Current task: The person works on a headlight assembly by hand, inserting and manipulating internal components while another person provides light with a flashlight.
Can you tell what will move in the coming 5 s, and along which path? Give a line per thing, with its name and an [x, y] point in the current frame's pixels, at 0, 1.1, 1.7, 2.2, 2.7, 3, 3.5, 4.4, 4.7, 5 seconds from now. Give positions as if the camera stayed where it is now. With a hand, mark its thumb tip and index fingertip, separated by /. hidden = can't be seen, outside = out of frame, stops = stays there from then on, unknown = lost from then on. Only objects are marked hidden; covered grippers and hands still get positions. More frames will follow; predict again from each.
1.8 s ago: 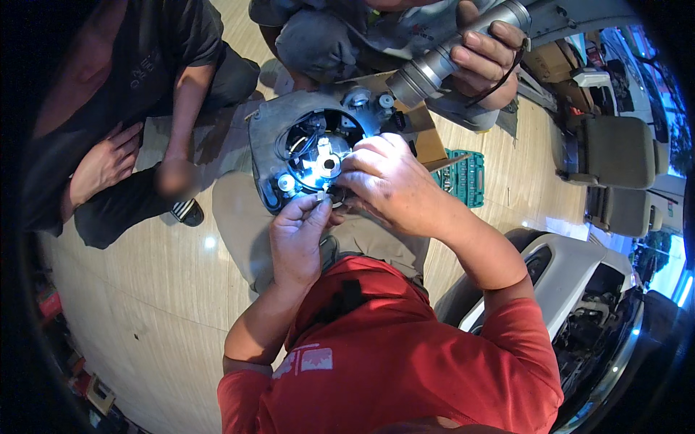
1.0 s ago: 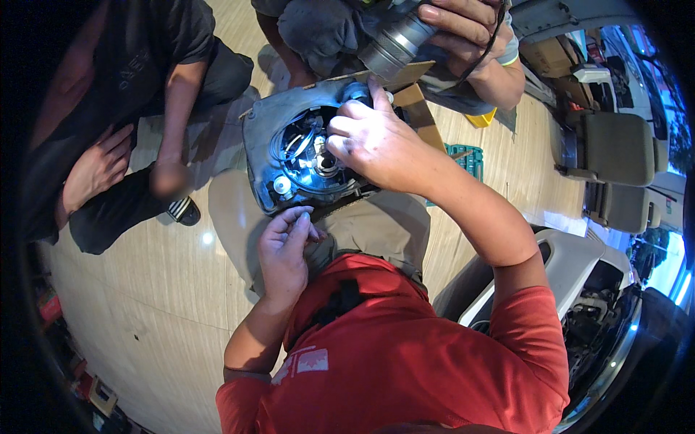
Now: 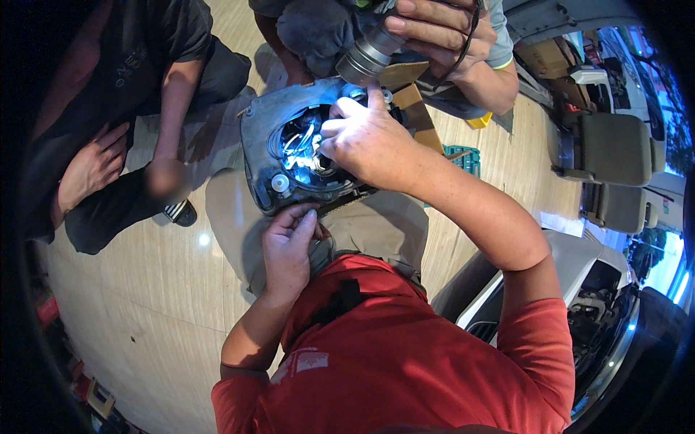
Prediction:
gray and black headlight assembly: [311, 144] [350, 145] [357, 154] [353, 151] [334, 146] [332, 146] [331, 145] [332, 146] [333, 144] [338, 145]
left hand: [311, 214]/[317, 207] [310, 166]/[315, 158] [311, 170]/[311, 160] [299, 183]/[302, 156] [307, 227]/[301, 178] [299, 226]/[303, 176] [302, 221]/[307, 180] [286, 181]/[287, 162] [295, 171]/[297, 154] [296, 171]/[298, 161]
right hand: [340, 152]/[342, 153] [402, 207]/[405, 196] [399, 204]/[399, 196] [400, 211]/[401, 196] [371, 211]/[352, 163] [358, 209]/[335, 159] [356, 211]/[335, 164] [353, 203]/[339, 166] [351, 199]/[341, 167] [351, 199]/[343, 173]

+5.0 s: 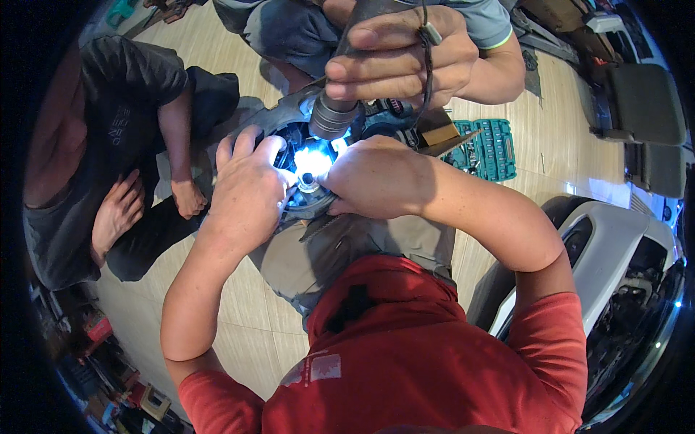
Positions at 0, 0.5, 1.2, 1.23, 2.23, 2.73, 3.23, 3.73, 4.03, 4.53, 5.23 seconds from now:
left hand: [283, 190]/[285, 179] [276, 186]/[275, 178] [279, 190]/[280, 176] [281, 193]/[281, 178] [309, 219]/[290, 188] [310, 223]/[292, 190] [307, 222]/[296, 188] [312, 221]/[293, 192] [311, 223]/[293, 191] stops

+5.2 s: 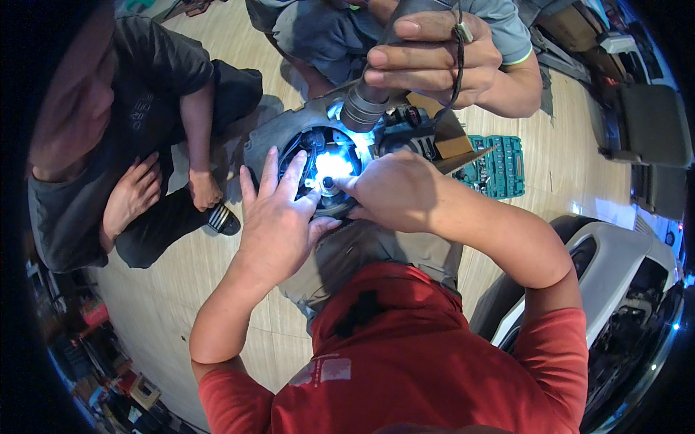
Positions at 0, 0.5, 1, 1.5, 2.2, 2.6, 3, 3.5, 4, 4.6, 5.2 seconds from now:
left hand: [325, 225]/[314, 193] [330, 223]/[314, 193] [323, 228]/[316, 197] [324, 225]/[309, 196] [320, 223]/[309, 193] [320, 223]/[308, 195] [319, 209]/[304, 187] [324, 218]/[308, 189] [320, 220]/[310, 191] [325, 219]/[310, 195] [330, 220]/[314, 191]
right hand: [360, 211]/[347, 181] [359, 212]/[347, 182] [360, 213]/[348, 184] [360, 209]/[356, 195] [358, 211]/[354, 191] [357, 212]/[350, 185] [356, 210]/[355, 188] [357, 209]/[355, 184] [357, 210]/[357, 185] [357, 211]/[347, 180] [356, 211]/[347, 184]

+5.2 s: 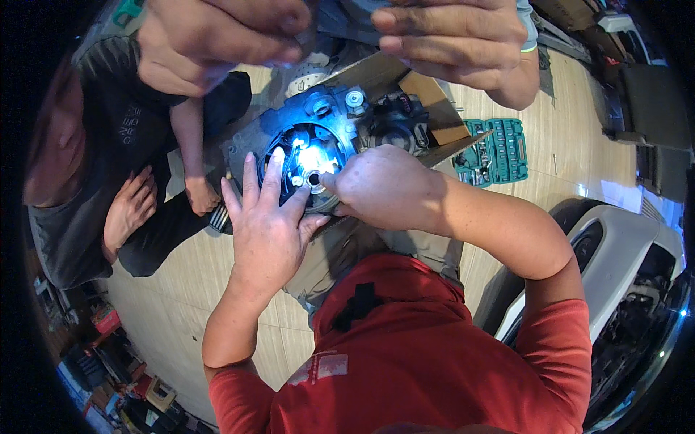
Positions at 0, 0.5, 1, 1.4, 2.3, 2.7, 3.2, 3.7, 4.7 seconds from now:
left hand: [319, 219]/[301, 191] [317, 219]/[299, 192] [318, 220]/[304, 194] [328, 219]/[304, 187] [326, 222]/[304, 190] [321, 224]/[305, 192] [322, 224]/[305, 193] [325, 225]/[309, 191] [305, 198]/[299, 183]
right hand: [345, 208]/[334, 181] [342, 211]/[339, 189] [347, 209]/[356, 188] [350, 209]/[356, 180] [346, 212]/[349, 181] [346, 212]/[352, 184] [347, 213]/[354, 186] [343, 215]/[344, 190] [344, 214]/[346, 186]

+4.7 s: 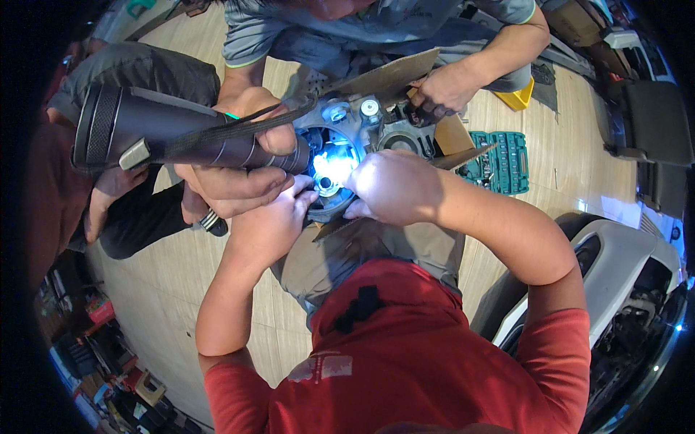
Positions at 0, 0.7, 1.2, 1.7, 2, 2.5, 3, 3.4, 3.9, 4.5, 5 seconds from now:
left hand: [313, 199]/[308, 184] [309, 192]/[316, 176] [314, 187]/[315, 174] [319, 225]/[304, 190] [323, 225]/[307, 192] [324, 220]/[307, 192] [323, 224]/[310, 193] [322, 222]/[310, 195] [321, 221]/[311, 193] [325, 218]/[311, 187] [325, 217]/[311, 185]
right hand: [352, 216]/[354, 190] [350, 211]/[346, 185] [348, 213]/[357, 189] [348, 219]/[352, 192] [348, 218]/[354, 194] [349, 217]/[346, 188] [350, 217]/[345, 189] [351, 216]/[343, 188] [353, 207]/[352, 188] [334, 166]/[334, 159] [324, 169]/[322, 163]

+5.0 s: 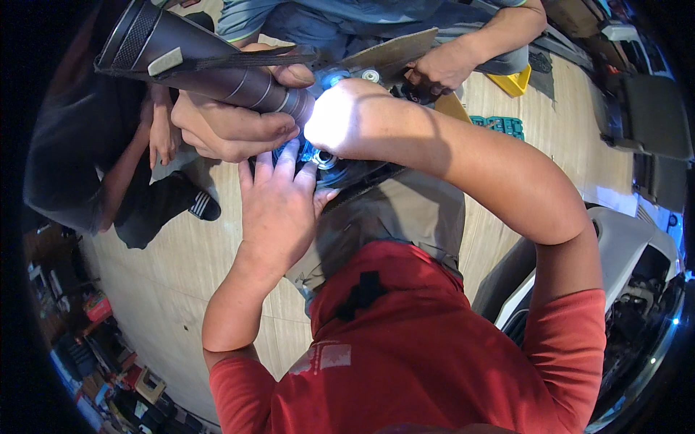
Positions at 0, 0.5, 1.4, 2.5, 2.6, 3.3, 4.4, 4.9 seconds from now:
left hand: [324, 192]/[310, 160] [322, 192]/[308, 159] [323, 198]/[309, 171] [326, 190]/[311, 172] [325, 190]/[310, 173] [327, 189]/[313, 166] [326, 190]/[308, 177] [315, 159]/[311, 149]
right hand: [323, 143]/[321, 138] [328, 143]/[327, 138] [319, 154]/[319, 150] [322, 170]/[313, 158] [323, 172]/[314, 159] [334, 141]/[331, 137] [318, 165]/[309, 153] [348, 145]/[343, 146]

